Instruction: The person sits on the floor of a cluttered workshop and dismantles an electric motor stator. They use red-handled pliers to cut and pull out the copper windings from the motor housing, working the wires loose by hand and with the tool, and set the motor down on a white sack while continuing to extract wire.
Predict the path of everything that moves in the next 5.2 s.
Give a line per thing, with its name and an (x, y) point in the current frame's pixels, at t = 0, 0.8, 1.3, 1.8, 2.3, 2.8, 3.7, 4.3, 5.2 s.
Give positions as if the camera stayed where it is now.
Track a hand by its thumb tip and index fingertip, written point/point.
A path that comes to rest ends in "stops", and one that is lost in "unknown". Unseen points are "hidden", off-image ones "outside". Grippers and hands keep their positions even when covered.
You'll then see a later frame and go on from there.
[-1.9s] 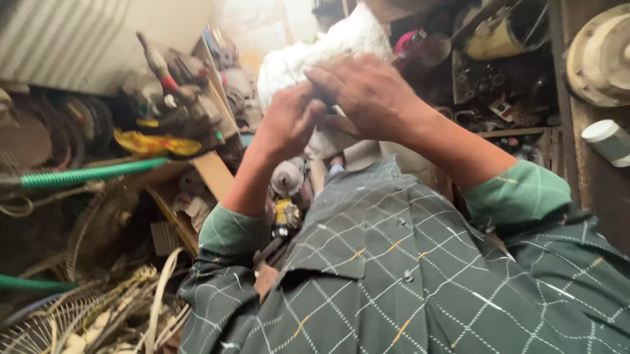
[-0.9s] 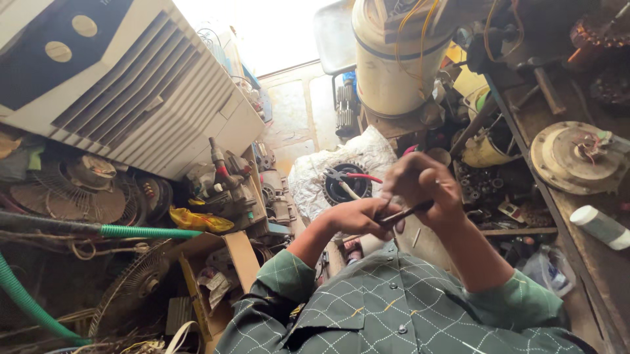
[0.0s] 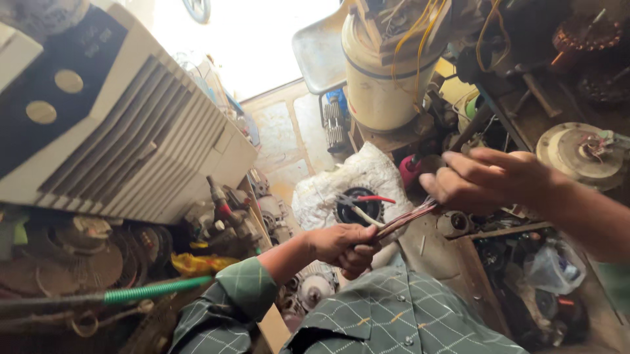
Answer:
finned motor stator housing: (359, 208) (359, 208) (359, 208) (359, 208) (359, 208) (359, 208) (359, 208) (336, 201) (339, 204)
pliers with red and cream handles: (362, 206) (362, 206) (362, 206) (362, 206) (362, 206) (362, 206) (422, 231) outside (480, 328)
bundle of copper wire: (406, 218) (390, 212) (549, 289) outside hidden hidden hidden hidden hidden
left hand: (370, 218)/(356, 243) (355, 221)/(344, 221) (349, 198)/(350, 189) (330, 228)/(322, 230) (340, 217)/(331, 221) (336, 212)/(337, 215) (330, 240)/(306, 221) (357, 226)/(314, 206) (345, 223)/(318, 205)
right hand: (441, 192)/(438, 176) (415, 202)/(434, 209) (569, 290)/(560, 303) outside outside unknown

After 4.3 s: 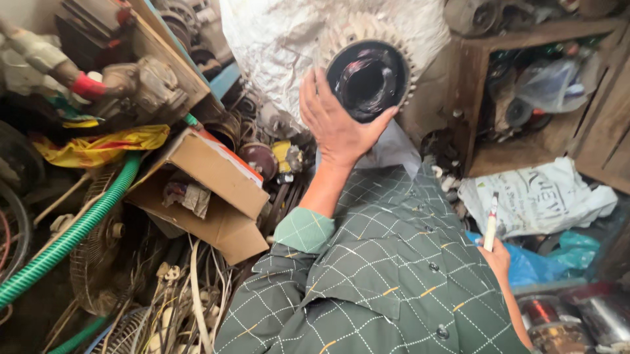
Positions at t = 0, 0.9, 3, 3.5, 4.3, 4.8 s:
finned motor stator housing: (368, 74) (374, 83) (401, 91) (388, 81) (378, 84) (373, 84)
pliers with red and cream handles: (490, 224) (495, 205) outside stops
black smartphone: hidden hidden hidden outside (608, 203) (594, 183)
left hand: (392, 105)/(315, 70) (371, 99)/(321, 62) (437, 58)/(378, 53) (360, 84)/(378, 54) (347, 94)/(349, 84) (341, 85)/(342, 77)
right hand: (473, 238)/(478, 231) (470, 223)/(479, 215) unknown

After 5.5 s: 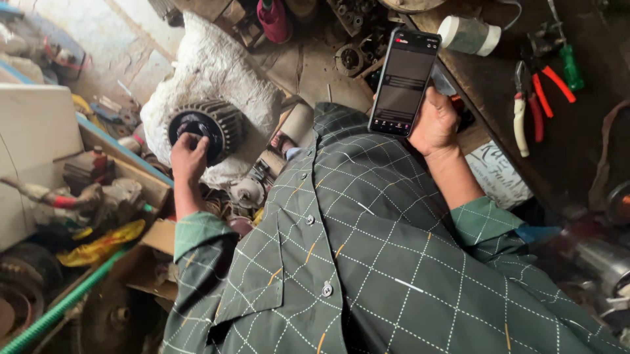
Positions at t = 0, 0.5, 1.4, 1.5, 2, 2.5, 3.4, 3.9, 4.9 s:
finned motor stator housing: (205, 133) (211, 132) (209, 130) (209, 131) (210, 132) (210, 132) (177, 135) (156, 143) (177, 105)
black smartphone: (404, 83) (452, 81) outside stops
left hand: (207, 134)/(201, 138) (201, 133)/(200, 133) (195, 127)/(190, 131) (194, 128)/(187, 133) (164, 143)/(168, 149) (198, 82)/(197, 97) (174, 143)/(174, 140) (125, 134)/(145, 138) (170, 139)/(180, 110)
right hand: (436, 89)/(403, 67) (500, 80)/(474, 66) outside outside outside unknown

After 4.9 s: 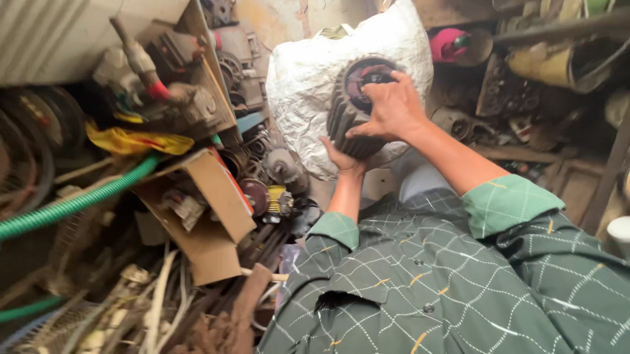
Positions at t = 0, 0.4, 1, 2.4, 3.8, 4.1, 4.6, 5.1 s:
finned motor stator housing: (362, 106) (377, 112) (380, 143) (379, 146) (359, 124) (345, 116) (344, 113) (349, 115)
black smartphone: outside outside outside outside outside outside outside (626, 311)
left hand: (317, 121)/(344, 99) (333, 138)/(339, 136) (360, 149)/(357, 143) (360, 155)/(362, 139) (336, 128)/(337, 116) (320, 120)/(328, 102) (335, 133)/(321, 96) (346, 137)/(325, 91)
right hand: (348, 139)/(369, 96) (374, 156)/(377, 125) (395, 166)/(404, 145) (373, 153)/(382, 150) (574, 262)/(577, 260) outside outside outside

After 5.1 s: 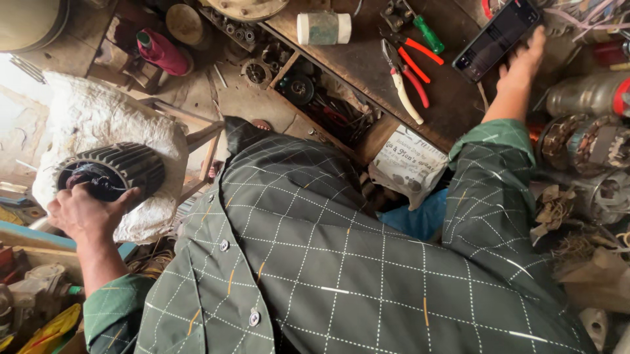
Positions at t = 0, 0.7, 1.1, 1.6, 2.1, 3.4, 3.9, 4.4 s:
finned motor stator housing: (110, 177) (112, 178) (117, 176) (113, 175) (109, 179) (115, 186) (124, 180) (130, 174)
black smartphone: (497, 39) (509, 39) (509, 44) (506, 46) (499, 46) (496, 44) hidden hidden
left hand: (141, 188)/(81, 182) (144, 194)/(85, 190) (146, 196)/(90, 193) (144, 192)/(83, 191) (138, 197)/(83, 196) (143, 199)/(107, 201) (112, 195)/(101, 192) (137, 180)/(127, 180)
right hand: (555, 3)/(535, 12) (547, 2)/(531, 9) (537, 2)/(531, 8) (545, 2)/(532, 11) outside/(523, 5) (531, 15)/(527, 19) unknown

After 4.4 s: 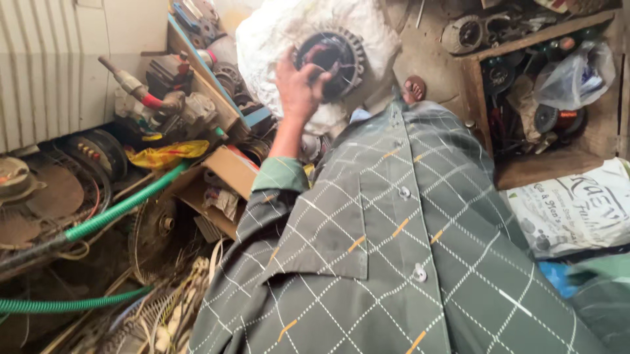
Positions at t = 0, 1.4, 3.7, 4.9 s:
finned motor stator housing: (330, 64) (335, 61) (338, 89) hidden
left hand: (331, 74)/(323, 68) (328, 60)/(299, 37) (339, 101)/(311, 81) (333, 120)/(322, 113)

